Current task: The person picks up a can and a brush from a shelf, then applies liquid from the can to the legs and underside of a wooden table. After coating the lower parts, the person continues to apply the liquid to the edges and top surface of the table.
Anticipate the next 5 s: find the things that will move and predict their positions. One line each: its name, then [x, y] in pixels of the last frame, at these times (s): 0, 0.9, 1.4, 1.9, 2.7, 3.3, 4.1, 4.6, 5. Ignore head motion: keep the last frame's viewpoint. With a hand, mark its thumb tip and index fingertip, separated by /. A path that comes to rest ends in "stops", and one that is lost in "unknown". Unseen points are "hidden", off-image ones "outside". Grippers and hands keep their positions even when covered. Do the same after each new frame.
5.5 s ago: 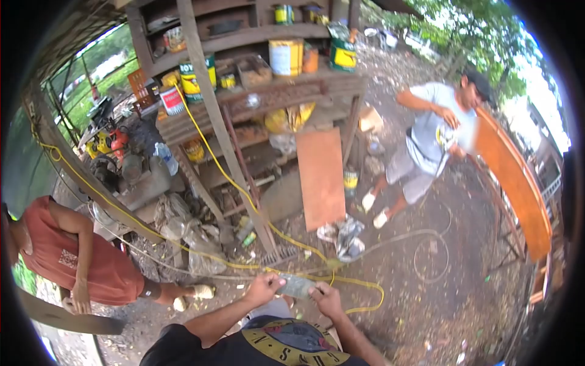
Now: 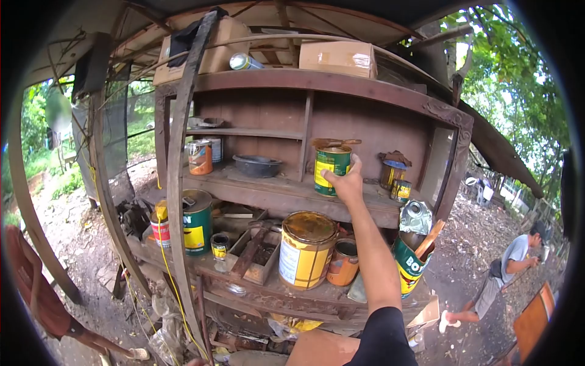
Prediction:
small green and yellow can of wood stain: [332, 170] [137, 342] hidden hidden hidden hidden hidden hidden hidden
brown-stained paintbrush: [335, 143] [110, 319] hidden hidden hidden hidden hidden hidden hidden
left hand: [211, 362]/[209, 358] outside/[109, 341] unknown
right hand: [322, 174]/[353, 158] outside/[135, 320] unknown

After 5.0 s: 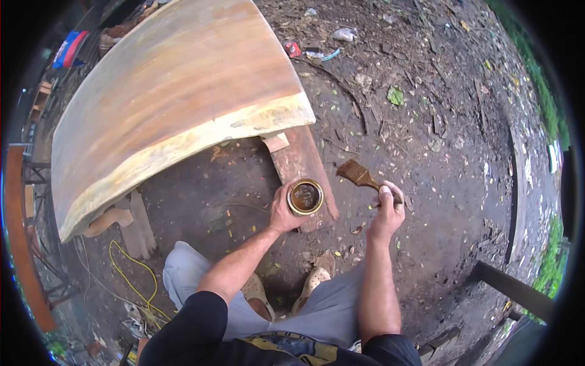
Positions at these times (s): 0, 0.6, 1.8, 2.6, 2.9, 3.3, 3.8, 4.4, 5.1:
brown-stained paintbrush: [364, 178] [360, 185] [299, 153] [287, 156] [287, 150] [297, 148] [288, 159] [286, 153] [288, 145]
left hand: [310, 212]/[292, 181] [309, 203]/[290, 175] [203, 129]/[184, 84] [203, 122]/[193, 85] stops
right hand: [386, 189]/[384, 183] [380, 198]/[380, 192] [304, 176]/[305, 166] [288, 172]/[293, 165] [293, 175]/[298, 170] [292, 162]/[298, 159] [277, 164]/[284, 166] [282, 157]/[289, 159] [275, 156]/[284, 155]

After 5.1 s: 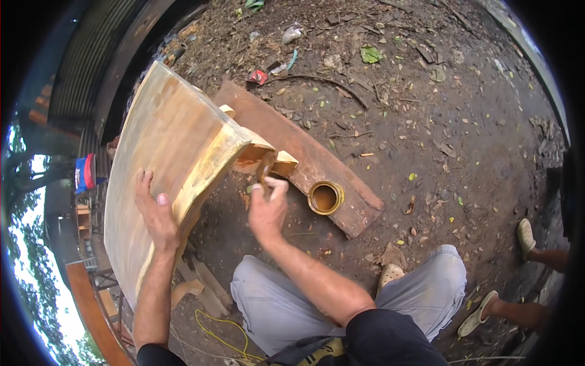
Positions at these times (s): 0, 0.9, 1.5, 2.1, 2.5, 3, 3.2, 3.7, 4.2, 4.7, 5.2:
brown-stained paintbrush: [265, 170] [287, 179] [290, 179] [273, 182] [246, 184] [314, 127] [317, 121] [290, 98] [243, 106] [290, 143] [277, 129]
right hand: [257, 186]/[268, 181] [294, 193]/[297, 186] [287, 190]/[294, 185] [281, 197]/[283, 187] [254, 196]/[257, 183] [337, 131]/[334, 123] [331, 106]/[332, 105] [310, 78]/[307, 84] [263, 90]/[258, 96] [301, 132]/[299, 134] [279, 120]/[280, 125]

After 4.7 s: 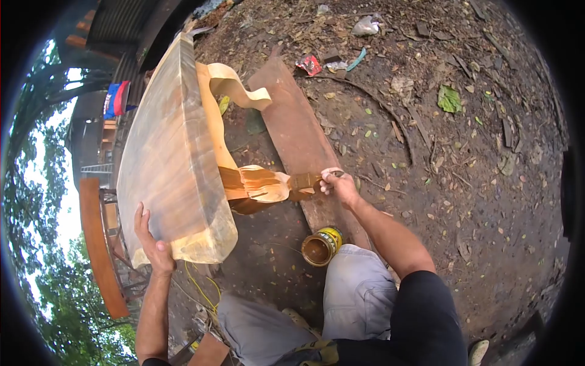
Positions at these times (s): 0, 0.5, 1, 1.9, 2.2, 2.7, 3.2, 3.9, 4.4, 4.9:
brown-stained paintbrush: [309, 181] [295, 173] [239, 139] [245, 169] [258, 130] [207, 64] [254, 177] [301, 213] [275, 217] [211, 248]
right hand: [325, 174]/[323, 174] [300, 165]/[302, 166] [250, 119]/[254, 124] [261, 160]/[268, 171] [282, 120]/[284, 131] [215, 60]/[217, 66] [283, 170]/[283, 173] [307, 210]/[311, 212] [281, 222]/[283, 217] [212, 259]/[222, 246]

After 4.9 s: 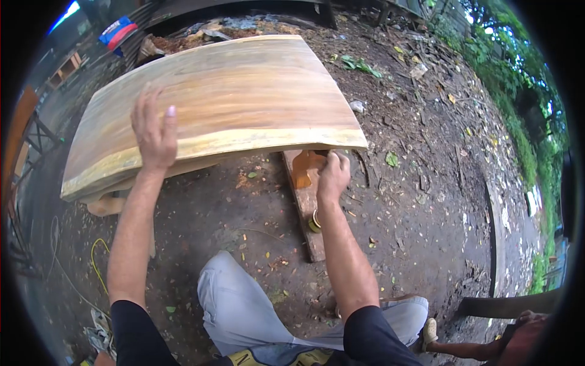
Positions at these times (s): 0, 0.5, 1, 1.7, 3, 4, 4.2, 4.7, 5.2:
brown-stained paintbrush: [323, 154] [291, 192] [289, 164] [292, 168] [296, 161] [298, 162] [296, 161] [286, 184] [311, 184]
left hand: [172, 108]/[162, 87] [153, 135]/[140, 118] [149, 128]/[135, 115] stops
right hand: [335, 157]/[333, 155] [299, 208]/[295, 202] [281, 173]/[284, 171] [276, 174]/[278, 173] [283, 152]/[278, 147] [286, 159]/[282, 154] [282, 157]/[278, 154] [273, 189]/[272, 191] [304, 192]/[300, 195]

